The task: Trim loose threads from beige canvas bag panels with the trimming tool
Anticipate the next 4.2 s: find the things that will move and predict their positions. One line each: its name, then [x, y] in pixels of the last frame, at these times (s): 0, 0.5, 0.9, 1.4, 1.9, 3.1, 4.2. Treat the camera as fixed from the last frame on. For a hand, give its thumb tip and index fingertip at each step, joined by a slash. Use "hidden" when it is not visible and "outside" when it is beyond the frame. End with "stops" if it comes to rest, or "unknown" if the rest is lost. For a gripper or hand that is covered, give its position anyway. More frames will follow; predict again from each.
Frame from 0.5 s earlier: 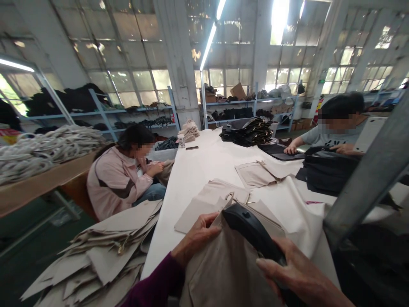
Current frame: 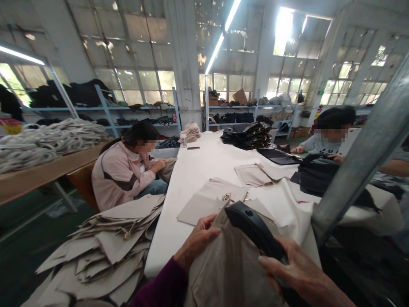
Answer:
black handheld thread trimmer: [256, 229] [283, 221] [304, 236] [275, 249] [263, 224] [251, 210] [262, 222]
beige canvas bag panel with clasp: [227, 260] [207, 218] [212, 212] [214, 219] stops
left hand: [224, 232]/[232, 217] [193, 183]/[201, 174] [229, 209]/[238, 204] [233, 247]/[237, 239] [231, 245]/[236, 239] [230, 246]/[235, 239] [232, 215]/[235, 212]
right hand: [258, 252]/[260, 255] [278, 236]/[286, 248] [303, 262]/[313, 279] [278, 271]/[289, 284] [261, 237]/[270, 250] [247, 220]/[254, 228] [260, 237]/[268, 245]

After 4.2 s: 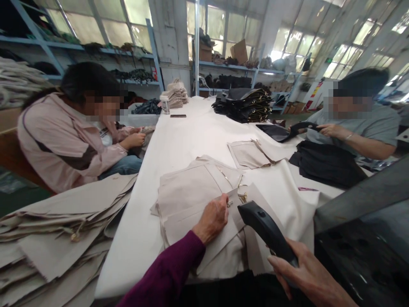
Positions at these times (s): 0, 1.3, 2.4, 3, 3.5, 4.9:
black handheld thread trimmer: [267, 229] [265, 225] [257, 219] [248, 208] [289, 227] [291, 248]
beige canvas bag panel with clasp: [197, 211] [197, 209] [195, 212] [196, 206] [183, 180] [193, 217]
left hand: [223, 209]/[228, 204] [229, 214]/[230, 220] [204, 189]/[209, 191] [215, 205]/[213, 200] [180, 169]/[186, 163] [216, 246]/[224, 234]
right hand: [266, 254]/[274, 261] [263, 248]/[268, 252] [252, 237]/[263, 247] [244, 223]/[254, 233] [287, 254]/[294, 268] [285, 276]/[300, 296]

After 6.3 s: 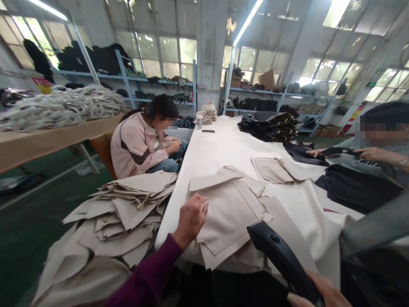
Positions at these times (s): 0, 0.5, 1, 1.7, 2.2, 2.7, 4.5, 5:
black handheld thread trimmer: hidden hidden [266, 232] [284, 232] [279, 245] [273, 258] hidden hidden
beige canvas bag panel with clasp: [224, 215] [219, 226] [221, 243] [233, 253] [210, 221] [223, 249] [203, 166] [203, 166]
left hand: [206, 204]/[209, 202] [225, 181]/[228, 185] [233, 204]/[240, 201] [234, 226]/[236, 238] [204, 184]/[207, 181] [217, 221]/[222, 213] [236, 176]/[238, 177] [232, 200]/[233, 202]

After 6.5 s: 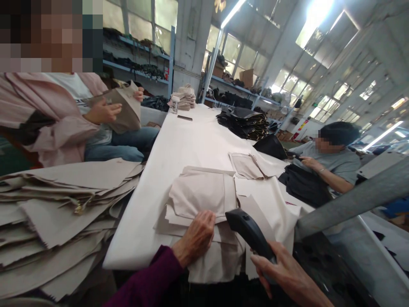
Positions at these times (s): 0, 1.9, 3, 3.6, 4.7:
black handheld thread trimmer: [251, 234] hidden [339, 264] hidden [263, 276]
beige canvas bag panel with clasp: [199, 201] [220, 292] [220, 216] [203, 238] [201, 234]
left hand: [209, 229]/[217, 218] [217, 194]/[214, 202] [225, 107]/[213, 118] [227, 265]/[228, 258] [207, 225]/[216, 220]

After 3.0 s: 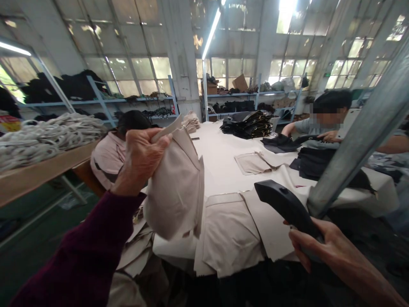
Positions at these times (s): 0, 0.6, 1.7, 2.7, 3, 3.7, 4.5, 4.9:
black handheld thread trimmer: [289, 209] hidden [259, 242] [255, 227] [242, 237] [253, 223] [240, 232] [256, 224]
beige canvas bag panel with clasp: [176, 181] [205, 219] stops
left hand: [175, 139]/[178, 143] [234, 241]/[235, 236] [214, 214]/[221, 210] [220, 221]/[221, 223] [213, 216]/[220, 217] [214, 216]/[220, 212] stops

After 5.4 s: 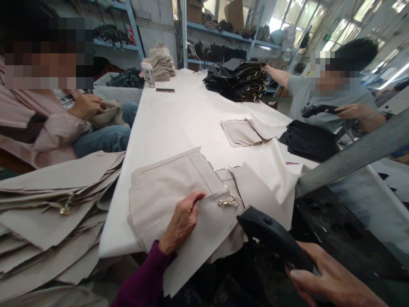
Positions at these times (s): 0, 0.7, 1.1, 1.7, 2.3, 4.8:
black handheld thread trimmer: [276, 239] [254, 216] [255, 223] [278, 226] [231, 206] [203, 267]
beige canvas bag panel with clasp: [182, 209] [186, 208] [186, 208] [180, 197] [172, 200] [186, 212]
left hand: [199, 202]/[207, 198] [203, 203]/[210, 199] [208, 206]/[209, 200] [209, 211]/[217, 202] [209, 221]/[217, 211] [156, 240]/[162, 242]
right hand: [286, 269]/[290, 276] [264, 242]/[271, 250] [267, 253]/[264, 250] [286, 262]/[287, 264] [230, 224]/[238, 228] outside/[204, 280]

